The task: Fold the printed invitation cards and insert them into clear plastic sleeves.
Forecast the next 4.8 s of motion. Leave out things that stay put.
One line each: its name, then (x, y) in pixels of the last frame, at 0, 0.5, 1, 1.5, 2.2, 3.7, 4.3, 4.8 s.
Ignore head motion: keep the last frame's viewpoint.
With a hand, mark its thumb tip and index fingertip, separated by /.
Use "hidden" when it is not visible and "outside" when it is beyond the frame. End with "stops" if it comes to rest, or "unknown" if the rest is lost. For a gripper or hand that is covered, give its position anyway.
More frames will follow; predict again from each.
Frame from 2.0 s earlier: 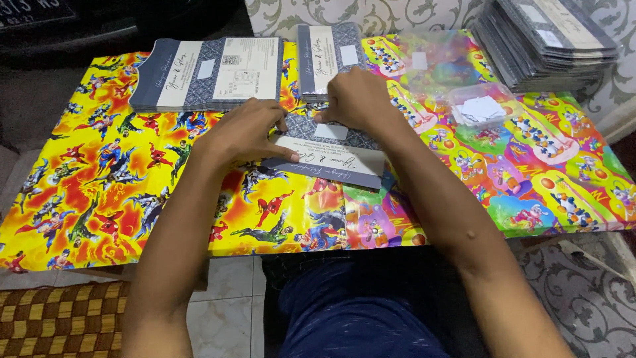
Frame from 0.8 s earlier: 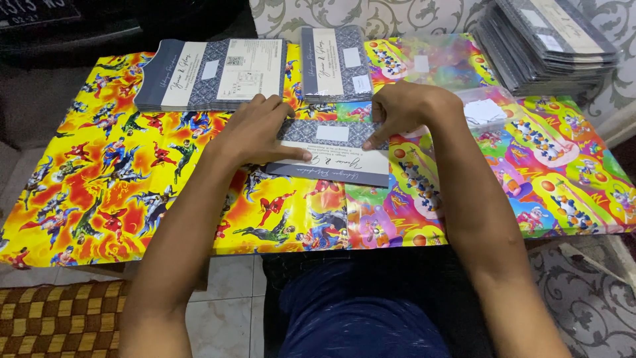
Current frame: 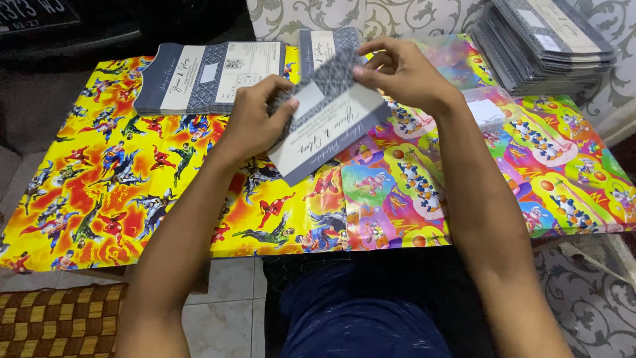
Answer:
folded blue and cream invitation card: (326, 117) (304, 69) (307, 75) (299, 63) (283, 73) (244, 110) (241, 114) (242, 115)
left hand: (294, 103)/(297, 93) (273, 78)/(266, 68) (273, 82)/(268, 70) (272, 82)/(270, 73) (259, 71)/(258, 60) (239, 94)/(216, 69) stops
right hand: (355, 71)/(356, 54) (332, 95)/(346, 91) (336, 97)/(351, 98) (336, 102)/(340, 87) (322, 118)/(325, 120) (439, 104)/(440, 72) (448, 84)/(438, 89) (460, 61)/(446, 62)

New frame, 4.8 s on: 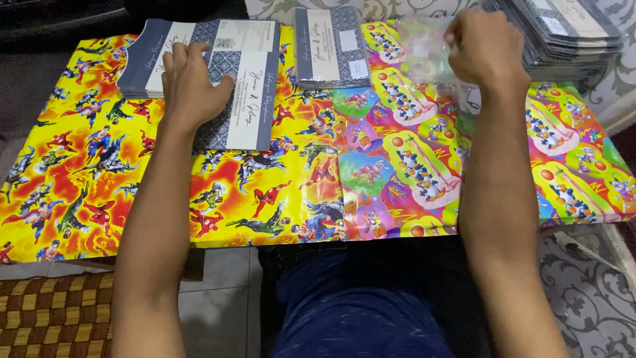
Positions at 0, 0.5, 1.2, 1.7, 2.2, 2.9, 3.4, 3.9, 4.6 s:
clear plastic sleeve: (437, 58) (419, 74) (346, 52) (300, 60) (275, 96) (294, 104) (296, 112) stops
left hand: (232, 75)/(209, 47) (260, 63)/(241, 29) (284, 77)/(277, 37) (257, 68)/(240, 36) (286, 57)/(264, 28) (297, 70)/(282, 52) (311, 84)/(293, 56) (303, 84)/(286, 54) (303, 83)/(286, 54)
right hand: (464, 44)/(449, 45) (422, 2)/(410, 14) (376, 26)/(371, 31) (351, 44)/(346, 44) (309, 75)/(304, 71) (305, 73)/(309, 61) (298, 61)/(299, 67) (425, 4)/outside (353, 45)/(359, 32)

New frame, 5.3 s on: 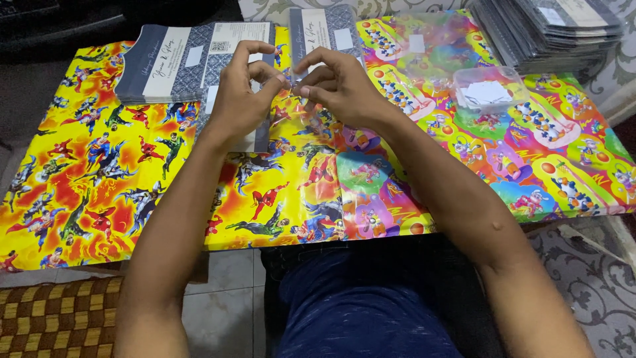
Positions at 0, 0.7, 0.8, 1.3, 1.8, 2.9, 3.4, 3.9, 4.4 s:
clear plastic sleeve: (290, 111) (289, 114) (289, 113) (287, 116) (285, 116) (285, 107) (269, 103) (263, 102) (261, 102)
left hand: (281, 76)/(274, 52) (292, 74)/(283, 55) (298, 77)/(283, 54) (280, 80)/(285, 60) (271, 73)/(285, 63) (275, 61)/(274, 64) (255, 50)/(254, 54) (246, 47)/(245, 52) (238, 46)/(238, 48)
right hand: (299, 88)/(294, 73) (283, 103)/(298, 85) (277, 107)/(294, 85) (275, 109)/(293, 87) (289, 85)/(303, 72) (296, 75)/(286, 65) (290, 96)/(291, 74) (290, 95)/(286, 79) (290, 106)/(283, 81)

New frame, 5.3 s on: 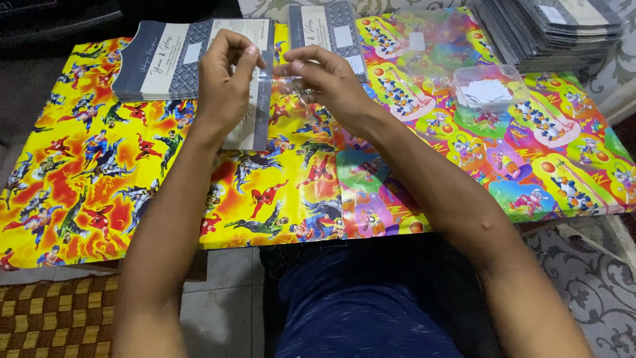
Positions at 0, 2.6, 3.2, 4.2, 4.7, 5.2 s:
folded blue and cream invitation card: (236, 103) (335, 58) (345, 64) (343, 64) (346, 68) (347, 72)
clear plastic sleeve: (276, 101) (247, 103) (251, 105) (251, 108) (254, 109) (256, 110)
right hand: (293, 63)/(286, 59) (376, 16)/(375, 4) (379, 18)/outside (388, 20)/(406, 18) (384, 22)/(406, 25) (379, 25)/(392, 22)

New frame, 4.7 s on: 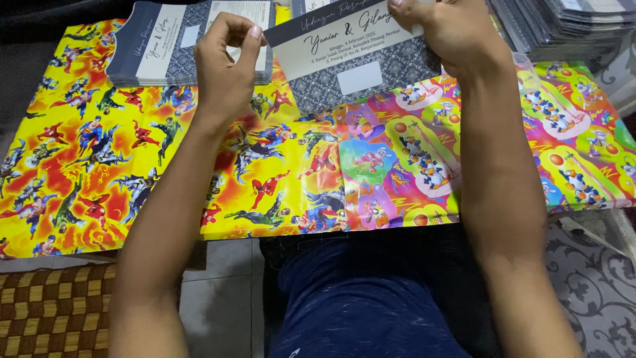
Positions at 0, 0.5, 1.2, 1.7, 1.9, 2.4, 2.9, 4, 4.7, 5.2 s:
folded blue and cream invitation card: (353, 54) (353, 58) (352, 65) (352, 71) (353, 73) (353, 74) (342, 76) (328, 82) (326, 65) (318, 67)
clear plastic sleeve: (256, 95) (258, 96) (261, 107) (258, 111) (258, 112) (258, 112) (262, 111) (293, 98) (313, 68) (316, 68)
left hand: (256, 29)/(258, 33) (260, 32)/(260, 36) (284, 54)/(270, 36) (275, 52)/(286, 45) (275, 59)/(284, 59) (279, 63)/(287, 57) (289, 58)/(285, 47) (293, 53)/(277, 20) (315, 121)/(285, 26) (310, 120)/(283, 23)
right hand: (394, 4)/(416, 8) (388, 8)/(402, 4) (381, 11)/(391, 7) (377, 15)/(390, 22) (375, 17)/(395, 29) (377, 19)/(382, 16) (369, 24)/outside (353, 35)/outside (363, 19)/outside (360, 9)/(364, 9)

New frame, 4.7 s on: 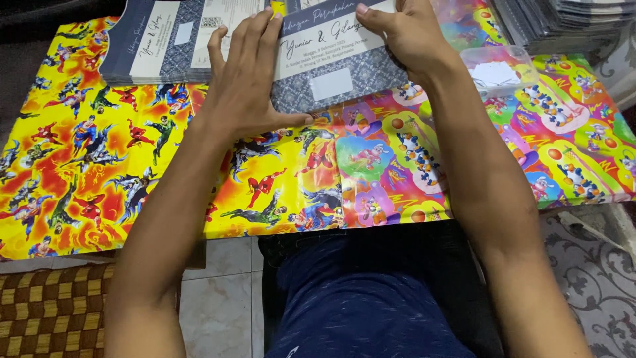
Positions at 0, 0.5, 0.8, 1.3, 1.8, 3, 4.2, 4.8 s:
folded blue and cream invitation card: (323, 60) (314, 62) (307, 56) (289, 63) (279, 69) (257, 80) (243, 81) (275, 98)
clear plastic sleeve: (310, 64) (312, 63) (307, 56) (291, 63) (281, 69) (259, 80) (245, 81) (275, 98)
left hand: (312, 117)/(281, 20) (308, 116)/(278, 18) (302, 111)/(267, 10) (307, 115)/(270, 16) (308, 116)/(279, 19) (323, 114)/(285, 18) (311, 112)/(302, 42) (282, 63)/(267, 19)
right hand: (359, 12)/outside (357, 2)/(360, 2) outside (355, 8)/outside (336, 20)/(335, 14) (313, 52)/(325, 28) (323, 75)/(332, 50) (342, 60)/(340, 56)

